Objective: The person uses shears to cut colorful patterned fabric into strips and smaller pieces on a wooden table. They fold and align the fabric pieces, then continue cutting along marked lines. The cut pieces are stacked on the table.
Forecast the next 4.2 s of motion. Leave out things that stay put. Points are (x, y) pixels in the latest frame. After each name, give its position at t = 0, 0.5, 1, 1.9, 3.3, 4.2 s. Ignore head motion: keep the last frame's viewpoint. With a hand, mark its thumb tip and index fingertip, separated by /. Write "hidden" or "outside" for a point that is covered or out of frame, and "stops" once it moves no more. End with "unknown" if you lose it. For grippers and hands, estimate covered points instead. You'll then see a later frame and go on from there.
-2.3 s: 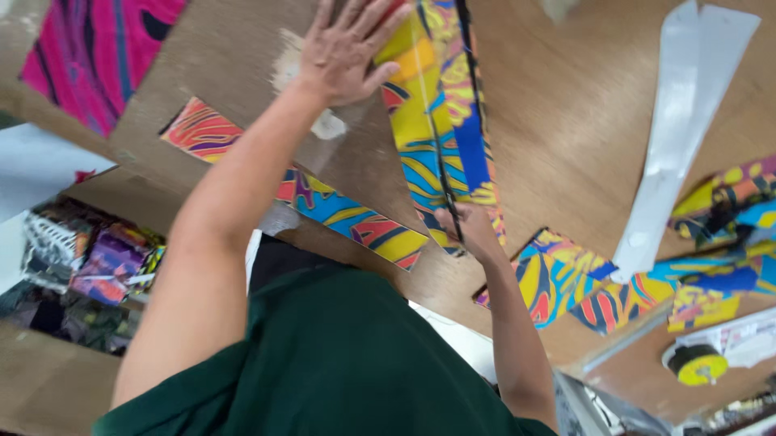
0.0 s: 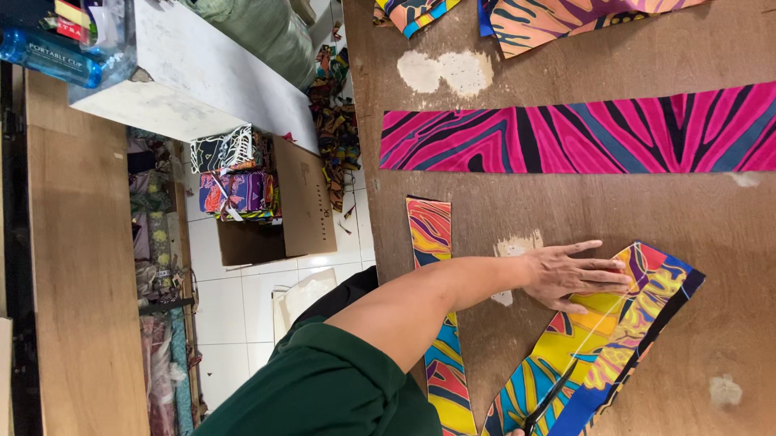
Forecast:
black-handled shears: hidden hidden (545, 402) outside (545, 399) (565, 372)
left hand: (580, 312)/(625, 290) (580, 314)/(623, 290) (577, 325)/(623, 295) (582, 329)/(635, 292) (580, 325)/(632, 289) (578, 325)/(630, 287)

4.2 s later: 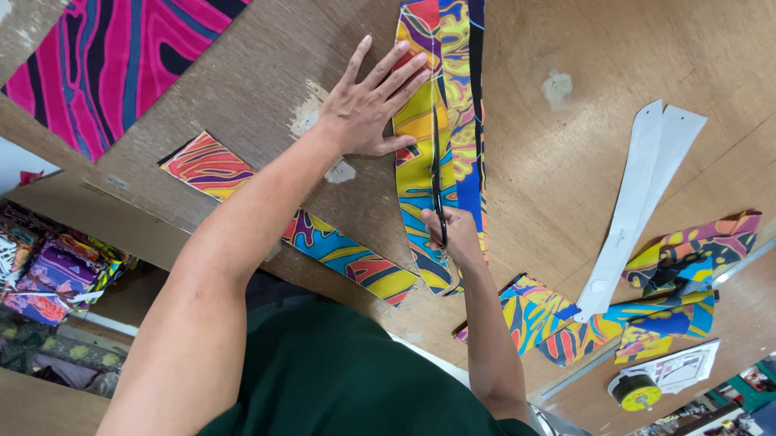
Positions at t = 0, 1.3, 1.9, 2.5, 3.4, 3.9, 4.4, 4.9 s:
black-handled shears: (438, 188) (434, 141) (438, 124) (453, 112) (479, 87) (484, 74) (514, 108) (552, 198)
yellow and turquoise fabric strip with rounded tip: (417, 151) (417, 151) (417, 151) (417, 151) (417, 151) (417, 151) (417, 151) (407, 185)
left hand: (413, 146)/(425, 69) (408, 94)/(419, 33) (406, 94)/(421, 31) (406, 97)/(422, 39) (397, 95)/(419, 48) (390, 91)/(415, 50) (401, 80)/(400, 14) (404, 87)/(395, 72)
right hand: (426, 212)/(432, 231) (422, 163)/(422, 187) (425, 149)/(429, 173) (444, 143)/(456, 163) (477, 123)/(497, 136) (488, 112)/(493, 111) (505, 146)/(524, 153) (516, 227)/(552, 239)

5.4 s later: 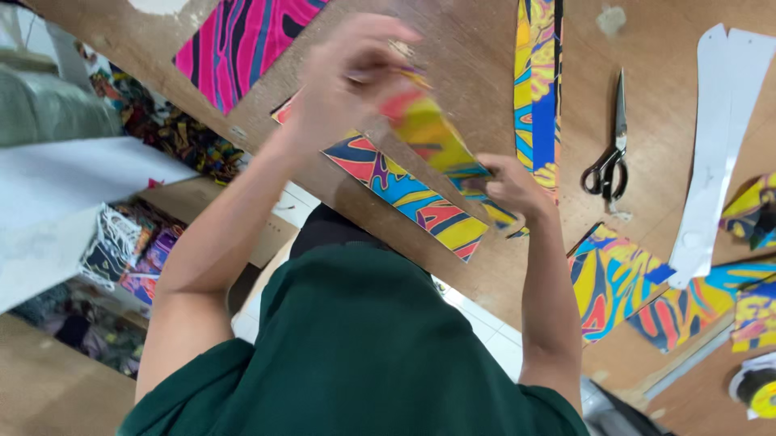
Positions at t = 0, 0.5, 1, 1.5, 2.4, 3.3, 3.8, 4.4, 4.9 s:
yellow and turquoise fabric strip with rounded tip: (446, 151) (366, 170) (372, 174) (376, 176) (385, 180) (324, 137) (323, 132) (299, 137) (273, 160)
coral, turquoise and yellow fabric strip with square ends: (388, 182) (388, 182) (388, 182) (388, 182) (376, 166) (333, 144) (329, 137) (309, 141) (289, 163)
left hand: (398, 85)/(395, 63) (298, 104)/(289, 89) (301, 106)/(294, 86) (295, 98)/(286, 84) (373, 210)/(395, 184) (296, 111)/(296, 87) (281, 105)/(282, 75) (289, 157)/(318, 126) (283, 197)/(290, 193)
right hand: (466, 187)/(458, 167) (459, 224)/(462, 223) (467, 229)/(470, 239) (470, 233)/(473, 240) (475, 236)/(485, 244) (383, 179)/(400, 171) (361, 164)/(384, 172) (309, 157)/(320, 112) (277, 149)/(283, 102)

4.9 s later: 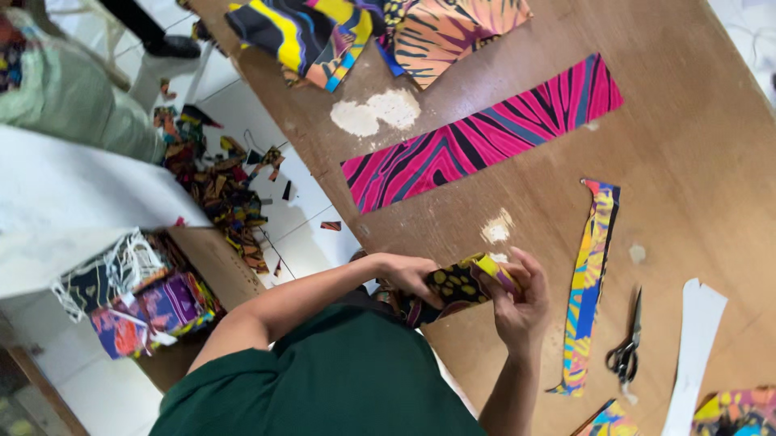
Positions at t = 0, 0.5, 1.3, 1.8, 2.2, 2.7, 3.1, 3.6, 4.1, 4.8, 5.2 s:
yellow and turquoise fabric strip with rounded tip: (463, 283) (380, 259) (252, 61) outside outside outside outside outside outside hidden hidden
coral, turquoise and yellow fabric strip with square ends: (461, 287) (379, 263) (249, 63) outside outside outside outside outside hidden hidden hidden
left hand: (438, 310)/(434, 306) (377, 278)/(382, 274) (191, 214)/(197, 218) (175, 203)/(181, 209) (163, 163)/(169, 168) (80, 49)/(50, 43) (36, 47)/outside (33, 63)/outside (97, 84)/(91, 81) (249, 83)/(252, 67) (295, 60)/(303, 46)
right hand: (485, 282)/(511, 255) (396, 231)/(387, 220) (241, 42)/(242, 19) outside outside (266, 40)/(283, 5) (284, 73)/(301, 43) (299, 141)/(325, 120) (298, 162)/(303, 158) (379, 158)/(386, 154) (343, 157)/(379, 135)

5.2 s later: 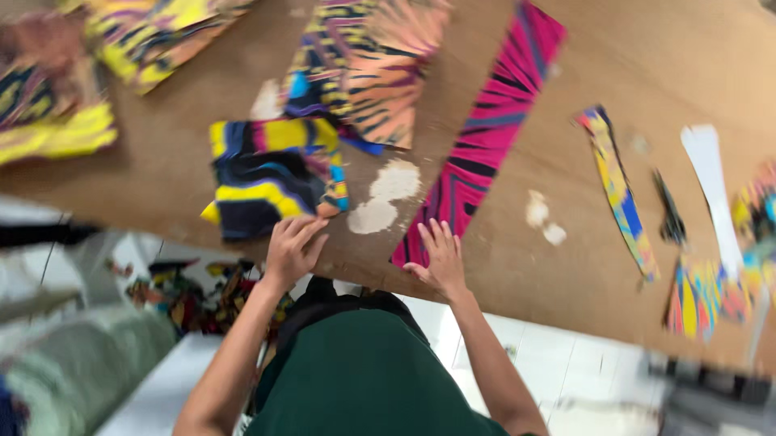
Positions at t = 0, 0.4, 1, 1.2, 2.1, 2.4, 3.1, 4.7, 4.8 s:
blue and yellow fabric offcut with black edge: (617, 194) (617, 194) (617, 194) (612, 188) (382, 312) hidden hidden hidden hidden
magenta striped fabric strip: (485, 139) (485, 139) (485, 139) (485, 139) (485, 139) (485, 139) (486, 174) hidden (747, 204)
left hand: (323, 237)/(324, 223) (348, 236)/(354, 228) (444, 243)/(450, 237) (495, 265)/(498, 258) (376, 321)/(374, 304) (323, 312)/(315, 303) (388, 311)/(388, 302) (491, 292)/(487, 281) (462, 287)/(457, 277)
right hand: (404, 266)/(419, 228) (424, 254)/(425, 232) (567, 271)/(587, 261) (612, 232)/(648, 219) (462, 290)/(463, 264) (425, 275)/(427, 253) (455, 293)/(451, 287) unknown

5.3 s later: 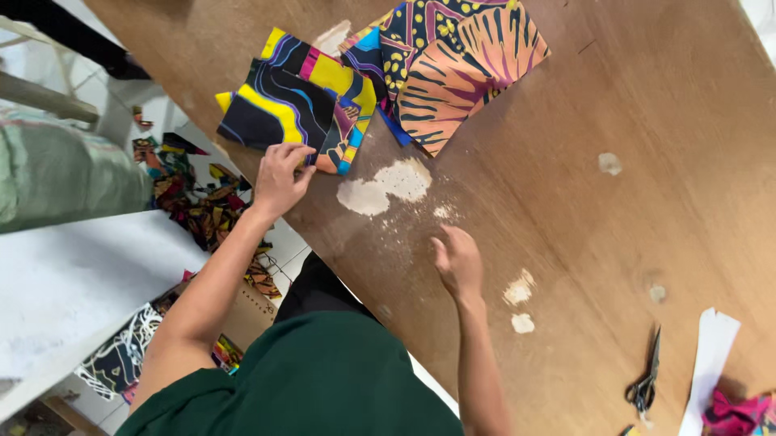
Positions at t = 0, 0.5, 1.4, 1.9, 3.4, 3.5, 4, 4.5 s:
folded black fabric with yellow waves: (299, 103) (303, 103) (303, 98) (301, 104) (298, 101) (300, 102) (316, 99) (381, 96)
folded peach and navy dotted fabric: (455, 70) (451, 51) (479, 125) (495, 110) stops
left hand: (312, 170)/(312, 153) (300, 160)/(303, 133) (294, 136)/(297, 131) (267, 143)/(269, 143) (279, 144)/(291, 148) (288, 140)/(300, 148) (332, 116)/(337, 112) (335, 104)/(352, 89)
right hand: (438, 241)/(446, 226) (386, 110)/(402, 89) (470, 154)/(469, 152) (325, 114)/(337, 86) (345, 96)/(355, 76) (346, 97)/(356, 86) (394, 105)/(399, 100) (429, 140)/(417, 126)

